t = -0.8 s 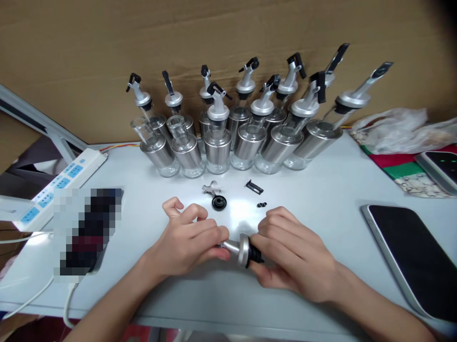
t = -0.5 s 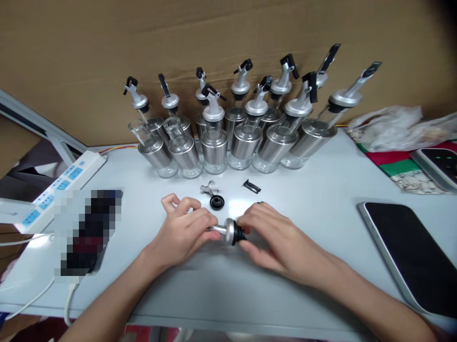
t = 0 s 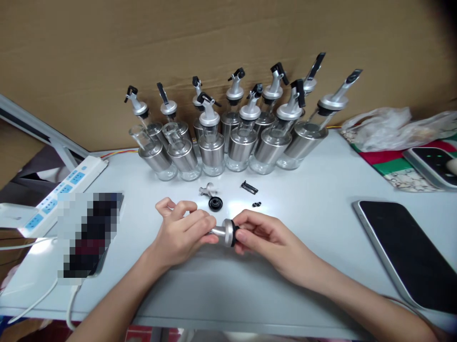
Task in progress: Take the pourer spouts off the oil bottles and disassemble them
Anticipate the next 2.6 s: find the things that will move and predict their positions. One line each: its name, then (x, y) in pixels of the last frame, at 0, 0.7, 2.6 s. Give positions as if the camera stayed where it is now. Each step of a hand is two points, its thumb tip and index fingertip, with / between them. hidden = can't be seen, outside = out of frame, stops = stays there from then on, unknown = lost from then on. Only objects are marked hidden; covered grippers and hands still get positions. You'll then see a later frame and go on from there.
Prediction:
silver spout body: (224, 232) (188, 189) (169, 232)
black ribbed stopper: (235, 233) (238, 222) (215, 221)
left hand: (219, 237)/(210, 227) (179, 188)/(182, 193) unknown
right hand: (231, 231)/(232, 234) (247, 227)/(240, 220) (328, 289)/outside

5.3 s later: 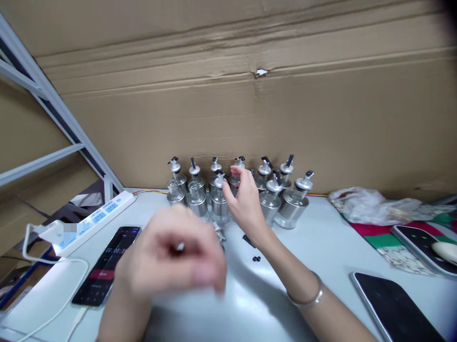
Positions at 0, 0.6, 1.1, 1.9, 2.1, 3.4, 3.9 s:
glass oil bottle with steel sleeve: (220, 204) (223, 195) (243, 223) (223, 257) (224, 258) (224, 203) (222, 204)
silver spout body: (219, 181) (240, 178) hidden hidden hidden (335, 194) hidden
black spout lever: (220, 173) (242, 173) (250, 172) (267, 170) (273, 170) (338, 179) hidden
right hand: (225, 182)/(225, 170) (227, 168)/(233, 178) (238, 176)/(263, 205) (252, 158)/(273, 182) (270, 143)/(278, 183) (317, 146)/(325, 177) (250, 187)/(245, 167)

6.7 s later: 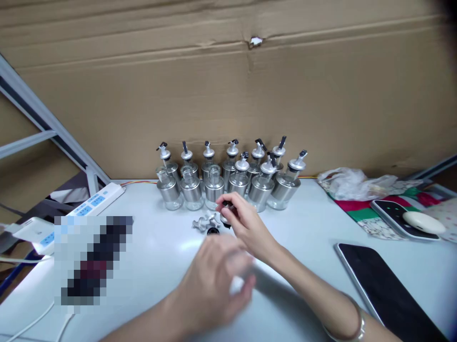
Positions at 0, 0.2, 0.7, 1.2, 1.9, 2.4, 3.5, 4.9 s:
silver spout body: hidden (233, 235) (230, 234) (233, 240) (223, 248) (224, 249) (225, 254) (224, 261)
black ribbed stopper: hidden (229, 243) (221, 241) (223, 244) (215, 254) (216, 257) (216, 262) (213, 265)
black spout lever: (228, 205) (238, 222) (237, 226) (241, 232) (232, 242) (231, 241) (231, 245) (233, 254)
right hand: (225, 205)/(218, 206) (231, 222)/(227, 221) (235, 236)/(228, 218) (239, 243)/(233, 227) (229, 250)/(232, 243) (229, 252)/(232, 248) (231, 259)/(230, 253) (235, 263)/(227, 260)

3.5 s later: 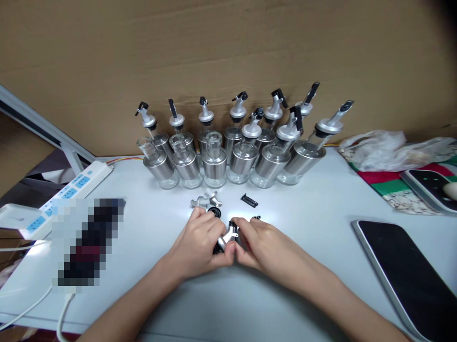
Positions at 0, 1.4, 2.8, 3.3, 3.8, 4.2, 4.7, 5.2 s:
silver spout body: (227, 238) (226, 248) (223, 250) stops
black ribbed stopper: (217, 247) (213, 255) (210, 258) stops
black spout lever: (234, 228) (238, 237) (271, 200) (266, 193) (250, 197) (250, 199) (249, 196) (247, 197)
left hand: (230, 237)/(224, 243) (225, 246)/(223, 251) (224, 248)/(219, 254) stops
right hand: (234, 242)/(233, 236) (239, 249)/(230, 245) (287, 201)/(275, 199) (276, 204)/(261, 203) (269, 210)/(248, 203) (268, 210)/(246, 206) (263, 211)/(242, 200) (254, 215)/(242, 205)

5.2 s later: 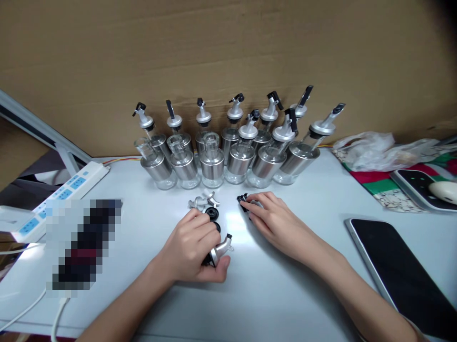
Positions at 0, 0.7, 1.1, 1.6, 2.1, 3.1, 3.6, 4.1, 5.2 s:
silver spout body: (221, 250) (220, 250) (221, 239) (226, 248) (230, 251) (208, 230) (207, 227) (207, 229) (210, 228)
black ribbed stopper: (208, 258) (207, 258) (209, 247) (213, 253) (218, 255) hidden hidden hidden hidden
black spout lever: (244, 197) (251, 194) (254, 198) stops
small black nozzle cap: (229, 236) (229, 235) (229, 227) (236, 234) hidden hidden (257, 212) (255, 216) hidden
left hand: (223, 249)/(216, 256) (223, 248)/(216, 255) (229, 241)/(218, 242) (240, 254)/(219, 248) (238, 253)/(226, 249) (216, 233)/(212, 235) (215, 226)/(207, 230) (215, 224)/(212, 229) (217, 226)/(218, 226)
right hand: (251, 215)/(239, 205) (249, 214)/(245, 202) (245, 218)/(240, 211) (235, 236)/(237, 246) (234, 236)/(242, 252) (261, 209)/(259, 218) (266, 213)/(252, 214) (253, 224)/(247, 219) (259, 221)/(251, 224)

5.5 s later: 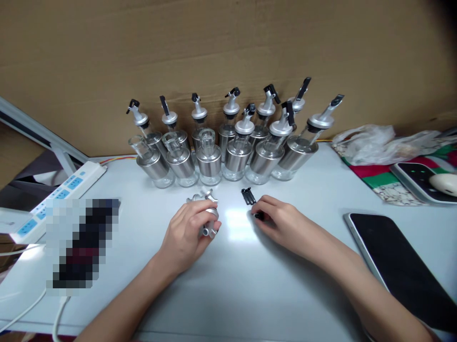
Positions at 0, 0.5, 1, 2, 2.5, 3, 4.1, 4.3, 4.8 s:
silver spout body: (209, 221) (234, 239) (227, 249) (226, 246) (222, 255) (199, 224) (192, 195) (189, 194) (181, 194)
black ribbed stopper: hidden (224, 238) (233, 244) (237, 249) (236, 262) (213, 229) (233, 229) (237, 232) (234, 239)
left hand: (215, 221)/(216, 221) (241, 250)/(233, 233) (220, 230)/(234, 231) (222, 240)/(208, 253) (221, 234)/(197, 257) (208, 212)/(192, 234) (190, 198)/(190, 201) (185, 196)/(190, 192) (175, 197)/(181, 181)
right hand: (260, 217)/(252, 218) (238, 230)/(236, 235) (228, 249)/(239, 245) (235, 247)/(239, 257) (236, 266)/(236, 268) (263, 260)/(253, 268) (241, 239)/(228, 233) (240, 236)/(230, 231) (241, 242)/(228, 241)

